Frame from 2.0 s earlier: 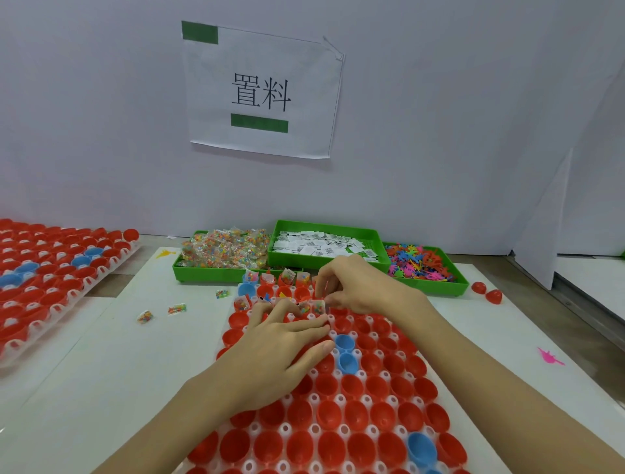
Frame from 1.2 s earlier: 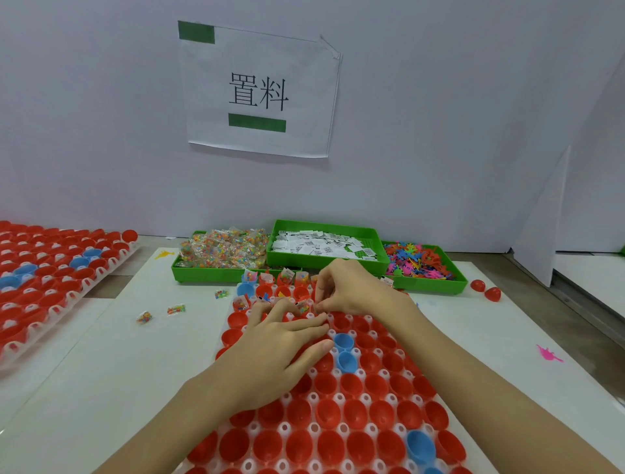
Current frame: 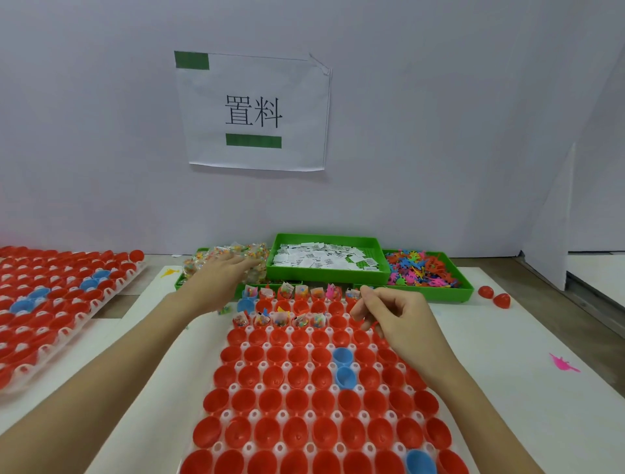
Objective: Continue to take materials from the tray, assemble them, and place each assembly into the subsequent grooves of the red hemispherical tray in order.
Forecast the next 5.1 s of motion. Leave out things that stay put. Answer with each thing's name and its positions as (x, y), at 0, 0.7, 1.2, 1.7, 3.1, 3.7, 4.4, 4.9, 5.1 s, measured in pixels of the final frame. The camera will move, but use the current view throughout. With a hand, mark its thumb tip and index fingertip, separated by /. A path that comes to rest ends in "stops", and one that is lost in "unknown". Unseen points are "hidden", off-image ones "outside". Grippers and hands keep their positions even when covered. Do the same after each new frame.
clear packet of colorful candy: hidden hidden (252, 292) (265, 307) (261, 316) (280, 315) (295, 336) (281, 327) (279, 327)
white paper slip: hidden hidden hidden hidden (360, 260) (328, 292) (302, 327) hidden hidden
left hand: (235, 280)/(259, 253) (251, 273)/(248, 273) (249, 288)/(248, 283) (263, 313)/(261, 301) (258, 313)/(258, 304) (272, 319)/(272, 309) (289, 339)/(297, 324) (277, 328)/(286, 317) (271, 323)/(282, 314)
right hand: (363, 285)/(353, 314) (369, 285)/(358, 312) (378, 285)/(367, 300) (366, 260)/(358, 254) (359, 259)/(361, 260) (333, 297)/(332, 291) (339, 317)/(321, 312) (402, 272)/(392, 264) (393, 279)/(392, 275)

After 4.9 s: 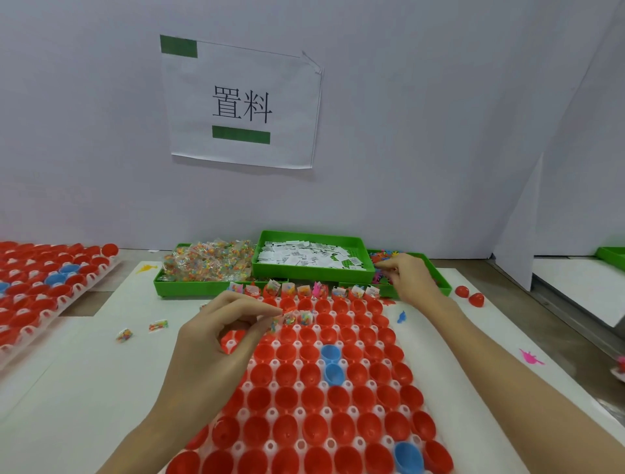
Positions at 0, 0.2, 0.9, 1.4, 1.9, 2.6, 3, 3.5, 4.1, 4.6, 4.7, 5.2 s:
clear packet of colorful candy: (274, 324) (272, 323) (280, 334) (300, 340) (322, 344) (331, 308) (321, 318) (323, 317) stops
small pink plastic toy: hidden hidden (356, 294) (297, 329) (325, 335) hidden hidden hidden hidden hidden hidden (329, 316)
left hand: (269, 324)/(280, 313) (265, 319)/(275, 309) (278, 328)/(280, 312) (294, 342)/(295, 320) (316, 332)/(317, 323) (332, 351)/(337, 343) (330, 351)/(337, 339) (330, 352)/(338, 341) (332, 353)/(339, 340) (330, 354)/(338, 339) (330, 352)/(338, 340) (323, 333)/(337, 325)
right hand: (386, 271)/(377, 263) (378, 278)/(376, 274) (357, 286)/(355, 279) (303, 326)/(300, 323) (324, 340)/(316, 328) (332, 308)/(334, 302) (322, 319)/(324, 312) (322, 309)/(316, 301) (319, 316)/(316, 315) (325, 316)/(321, 316) (312, 314)/(323, 320) (350, 291)/(338, 314)

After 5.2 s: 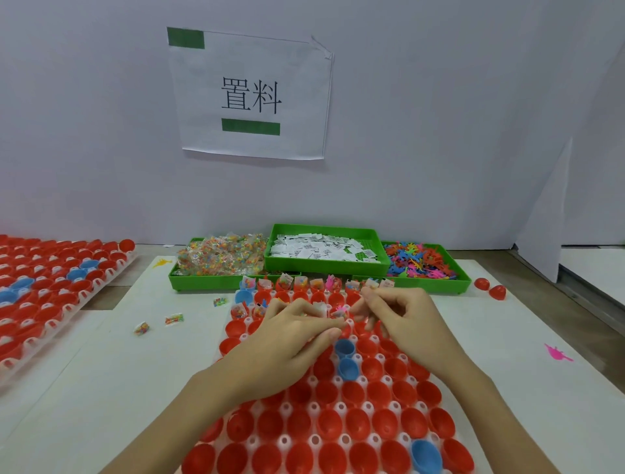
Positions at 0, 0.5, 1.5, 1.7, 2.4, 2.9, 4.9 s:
clear packet of colorful candy: hidden hidden (234, 245) (267, 285) (304, 339) (286, 329) (311, 329)
white paper slip: hidden hidden hidden hidden hidden (348, 253) (307, 320)
left hand: (336, 328)/(351, 319) (227, 269)/(231, 257) (235, 256)/(239, 253) (265, 292)/(269, 291) (302, 345)/(300, 345) (279, 335)/(283, 320) (299, 336)/(311, 314)
right hand: (363, 284)/(351, 308) (365, 281)/(357, 309) (368, 283)/(360, 311) (367, 284)/(358, 310) (321, 308)/(310, 309) (346, 260)/(349, 258) (314, 320)/(304, 308)

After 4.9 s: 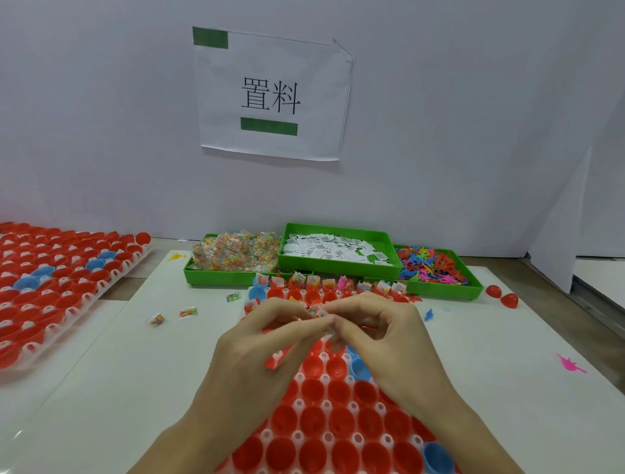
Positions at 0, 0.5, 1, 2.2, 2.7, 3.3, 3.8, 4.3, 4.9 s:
clear packet of colorful candy: (329, 326) (328, 323) (332, 327) (318, 328) (311, 335) (313, 340) (321, 343) (324, 347) (378, 306)
white paper slip: (325, 318) (326, 322) (330, 319) (321, 330) (306, 333) (305, 337) (313, 336) hidden hidden
small blue plastic toy: hidden hidden hidden hidden hidden (408, 267) (352, 293) (325, 339) hidden
right hand: (331, 319)/(322, 306) (330, 317)/(323, 310) (332, 318)/(331, 319) (333, 314)/(322, 311) (415, 267)/(414, 265) (411, 262)/(415, 263) (356, 293)/(352, 285) (332, 342)/(323, 336) (380, 308)/(380, 303)

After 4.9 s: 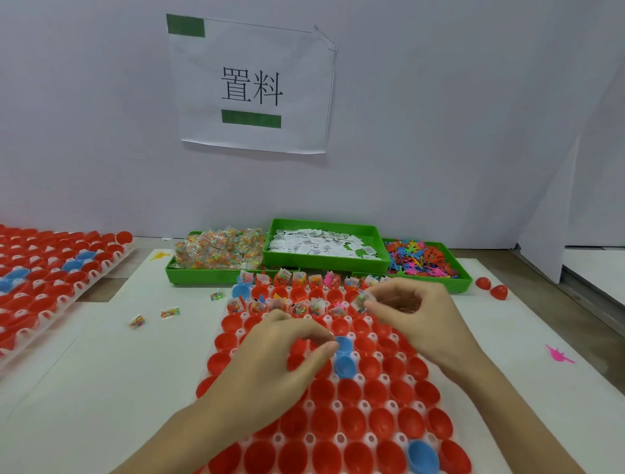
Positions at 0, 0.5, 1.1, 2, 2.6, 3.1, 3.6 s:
left hand: (339, 345)/(341, 340) (359, 341)/(365, 329) (357, 347)/(367, 322) (355, 344)/(363, 316) (242, 259)/(248, 247) (195, 287)/(222, 269) (198, 279)/(220, 266)
right hand: (363, 303)/(363, 298) (359, 310)/(355, 305) (354, 305)/(353, 302) (351, 306)/(355, 302) (364, 286)/(356, 296) (357, 293)/(352, 306) (356, 295)/(351, 308)

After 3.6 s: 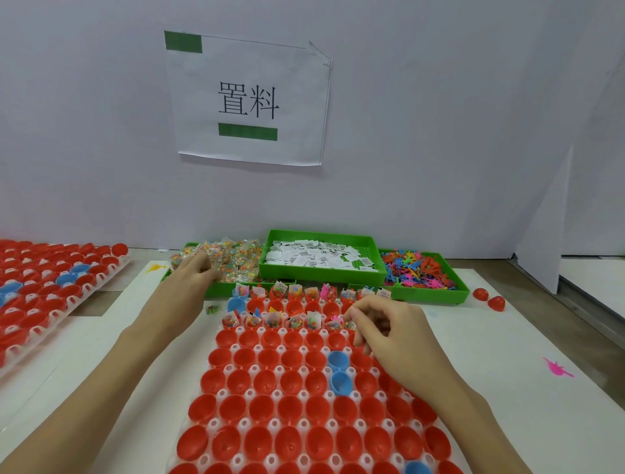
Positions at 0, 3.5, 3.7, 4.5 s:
right hand: (352, 309)/(347, 322) (368, 245)/(367, 256) (356, 252)/(355, 248) (361, 252)/(364, 253)

